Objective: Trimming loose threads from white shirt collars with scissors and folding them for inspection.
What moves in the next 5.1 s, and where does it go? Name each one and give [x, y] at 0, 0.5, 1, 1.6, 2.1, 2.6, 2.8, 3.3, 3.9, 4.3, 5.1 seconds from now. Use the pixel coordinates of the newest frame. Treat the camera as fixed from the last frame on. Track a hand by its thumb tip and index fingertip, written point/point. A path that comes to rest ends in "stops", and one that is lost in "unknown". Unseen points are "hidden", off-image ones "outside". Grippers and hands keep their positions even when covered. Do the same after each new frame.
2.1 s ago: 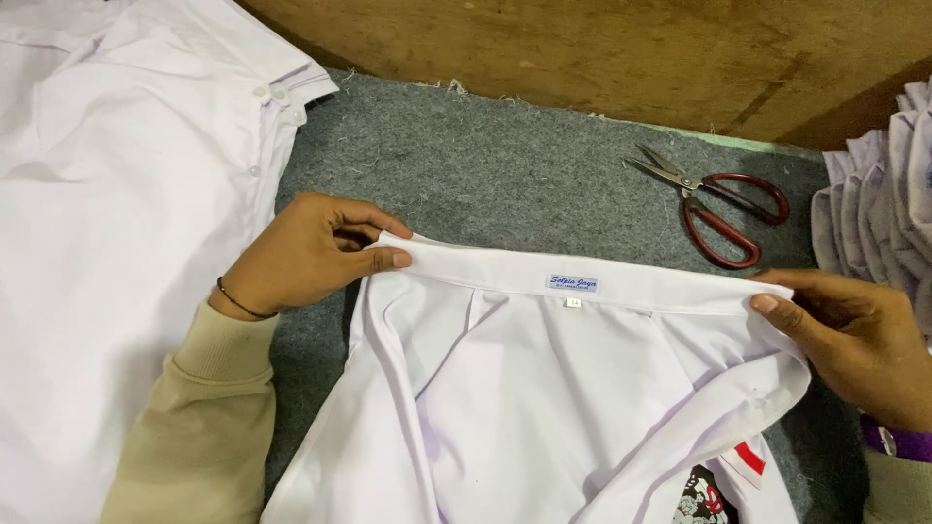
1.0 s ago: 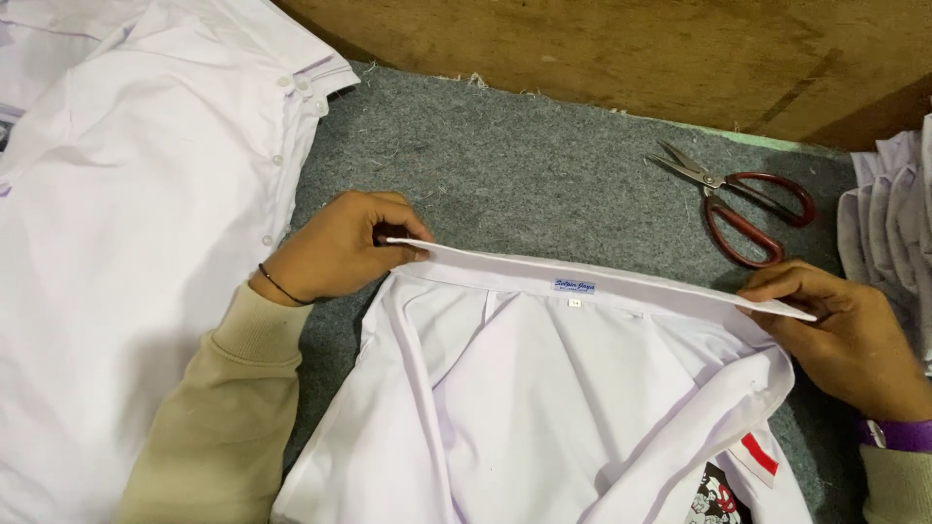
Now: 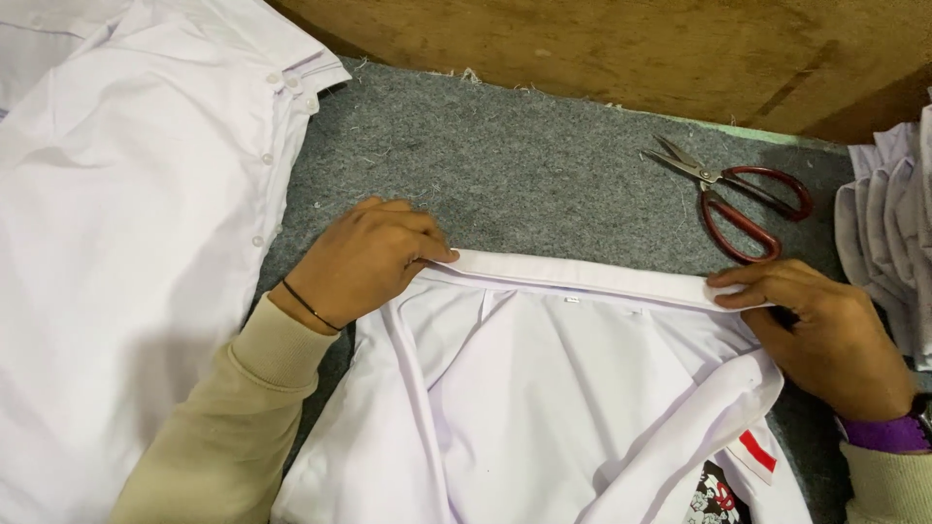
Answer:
white collared shirt with blue label and pocket badge: [550, 396] [550, 394] [553, 398] [558, 395] [533, 410] [553, 405] [552, 408] [554, 439] [549, 410] [550, 406] [552, 390]
left hand: [432, 260]/[453, 261] [385, 257]/[440, 262] [441, 282]/[438, 291] [493, 322]/[518, 273] [549, 346]/[524, 278] [521, 330]/[491, 258] [515, 326]/[478, 248] [680, 375]/[641, 280] [482, 307]/[445, 238] [509, 267]/[482, 185] [438, 226]/[444, 212]
right hand: [738, 308]/[719, 309] [743, 311]/[712, 312] [701, 314]/[709, 303] [671, 347]/[635, 288] [549, 340]/[570, 269] [660, 338]/[701, 277] [660, 337]/[705, 276] [658, 339]/[707, 278] [654, 338]/[703, 279] [656, 338]/[702, 275] [788, 288]/[790, 284]

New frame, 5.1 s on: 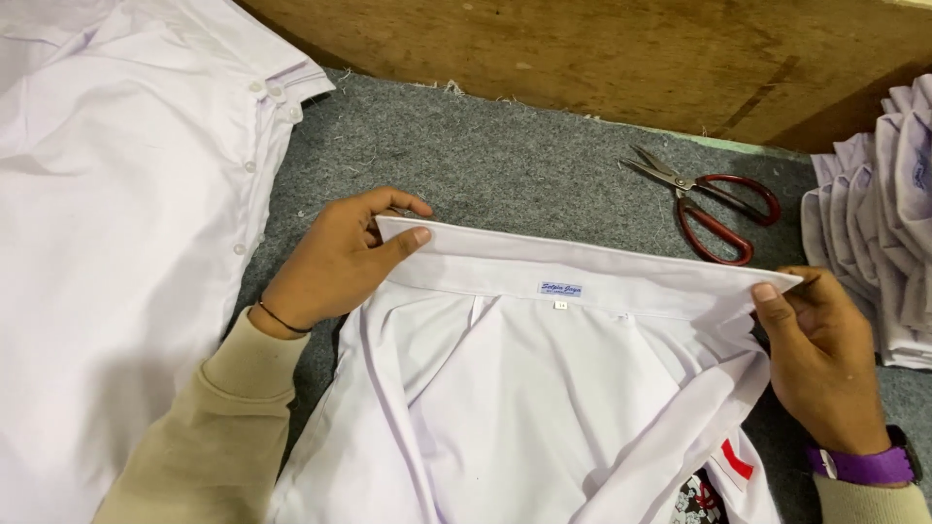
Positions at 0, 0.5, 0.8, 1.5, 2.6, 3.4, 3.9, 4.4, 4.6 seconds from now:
left hand: [424, 232]/[429, 218] [413, 239]/[418, 189] [399, 231]/[422, 206] [407, 277]/[419, 250] [436, 267]/[443, 251] [436, 272]/[448, 283] [435, 268]/[444, 265] [429, 268]/[439, 256] [434, 270]/[444, 257]
right hand: [760, 288]/[762, 284] [757, 296]/[795, 289] [722, 326]/[725, 283] [739, 325]/[739, 296] [730, 319]/[738, 292] [732, 328]/[732, 311] [732, 321]/[733, 303] [749, 314]/[742, 299] [751, 314]/[752, 290]

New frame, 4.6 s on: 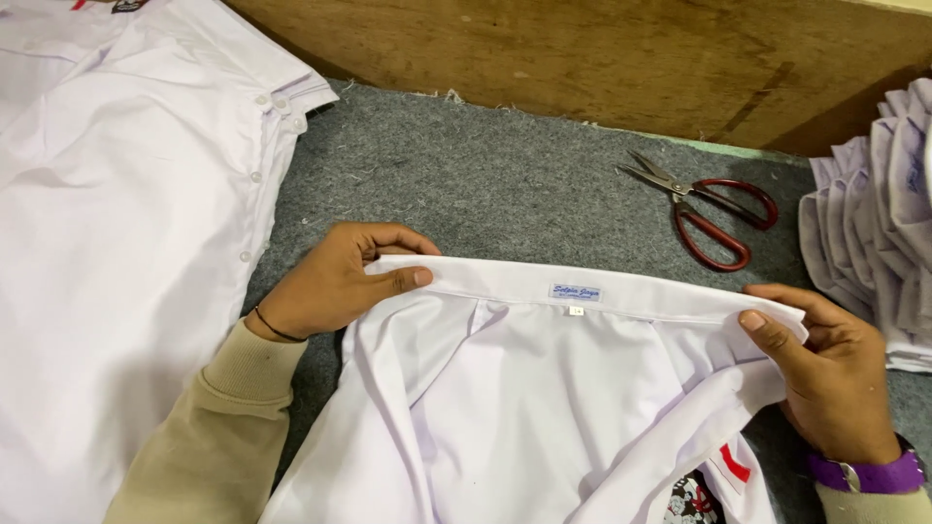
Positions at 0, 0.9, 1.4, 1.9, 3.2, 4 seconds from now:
left hand: [432, 274]/[443, 262] [430, 267]/[442, 260] [411, 251]/[426, 247] [411, 263]/[413, 252] [555, 346]/[550, 281] [519, 349]/[509, 281]
right hand: [748, 317]/[749, 293] [775, 304]/[758, 292] [735, 305]/[730, 293] [768, 309]/[763, 297] [673, 317]/[682, 278] [605, 340]/[628, 292]

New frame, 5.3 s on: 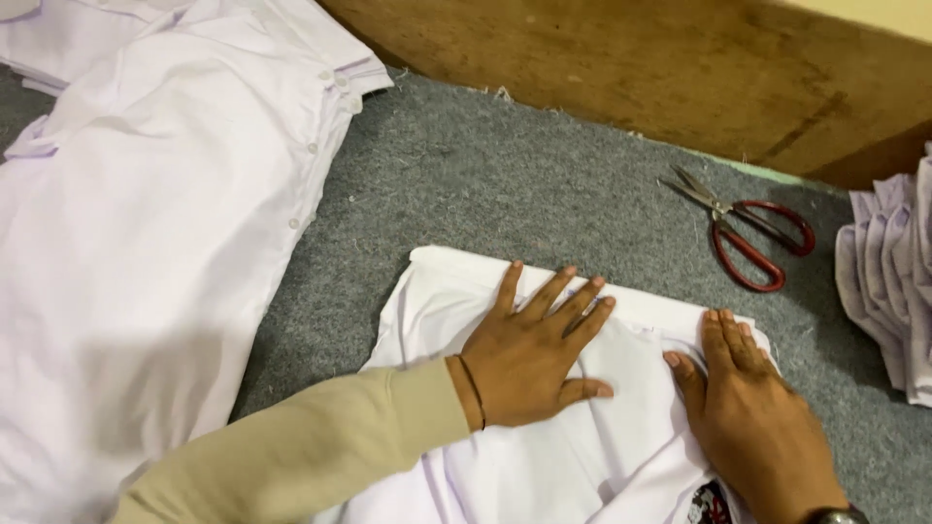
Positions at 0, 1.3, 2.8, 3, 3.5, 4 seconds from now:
white collared shirt with blue label and pocket badge: [561, 429] [569, 393] [558, 399] [555, 397] [559, 403] [556, 405]
left hand: [612, 392]/[611, 299] [473, 216]/[488, 201] [441, 263]/[437, 238] [441, 269]/[447, 250] [447, 259]/[446, 257] [444, 260]/[438, 258]
right hand: [674, 359]/[707, 315] [807, 288]/[792, 267] [765, 272]/[769, 241] [707, 309]/[694, 282] [713, 336]/[719, 313] [757, 345]/[761, 334]

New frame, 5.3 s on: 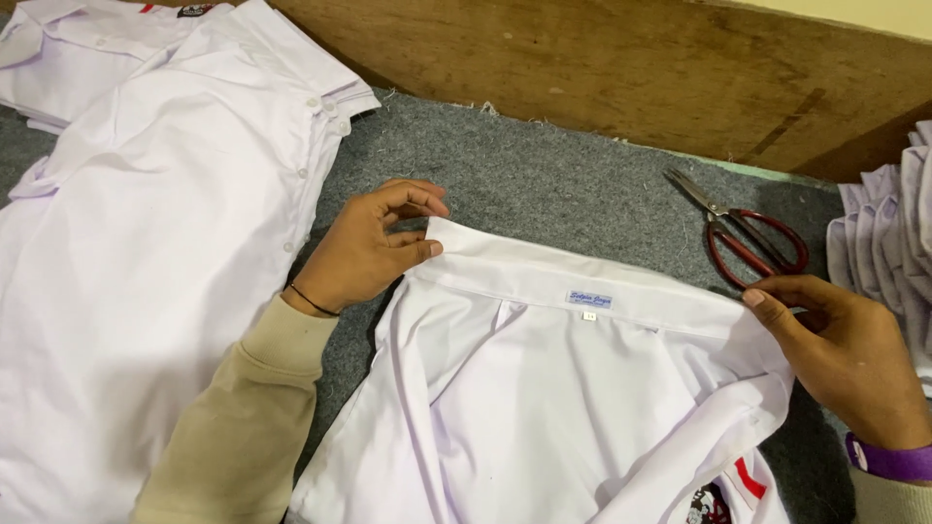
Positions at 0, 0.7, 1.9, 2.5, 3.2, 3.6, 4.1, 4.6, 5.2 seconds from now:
white collared shirt with blue label and pocket badge: [556, 399] [556, 401] [561, 433] [556, 427] [552, 380] [552, 386] [560, 395] [550, 393] [555, 406]
scissors with dark red handles: [734, 229] [734, 229] [727, 213] [592, 223] [592, 311] [597, 315] [641, 307] [641, 274] [612, 325]
left hand: [442, 250]/[442, 219] [497, 270]/[511, 233] [622, 396]/[630, 312] [603, 396]/[627, 375] [445, 277]/[449, 266] [471, 300]/[488, 281] [512, 310]/[538, 289] [476, 265]/[458, 278] [510, 330]/[522, 306]
right hand: [750, 299]/[749, 295] [716, 312]/[713, 273] [757, 243]/[767, 202] [594, 254]/[614, 208] [597, 340]/[597, 282] [593, 351]/[599, 290] [614, 317]/[647, 286] [623, 294]/[653, 250] [600, 347]/[618, 301]

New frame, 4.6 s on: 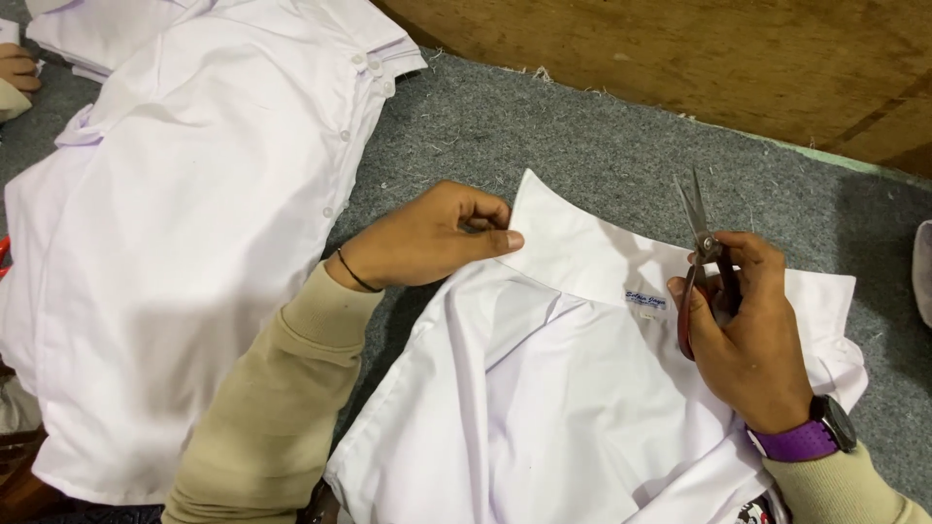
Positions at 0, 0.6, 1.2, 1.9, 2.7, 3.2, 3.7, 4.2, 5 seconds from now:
scissors with dark red handles: [705, 265] [669, 318] [662, 314] [658, 312] [657, 311] [658, 311] [669, 307] [675, 302] [673, 301]
left hand: [525, 244]/[504, 256] [561, 317]/[574, 293] [563, 328]/[582, 292] [567, 318]/[564, 296] [568, 320]/[562, 296] [569, 321]/[564, 297] [567, 297]/[558, 278] [564, 296]/[584, 246] [563, 302]/[581, 265]
right hand: [680, 285]/[720, 239] [649, 340]/[678, 293] [649, 332]/[670, 286] [652, 331]/[668, 289] [657, 333]/[667, 291] [656, 330]/[668, 291] [647, 327]/[680, 291] [650, 320]/[696, 286] [659, 318]/[679, 276]

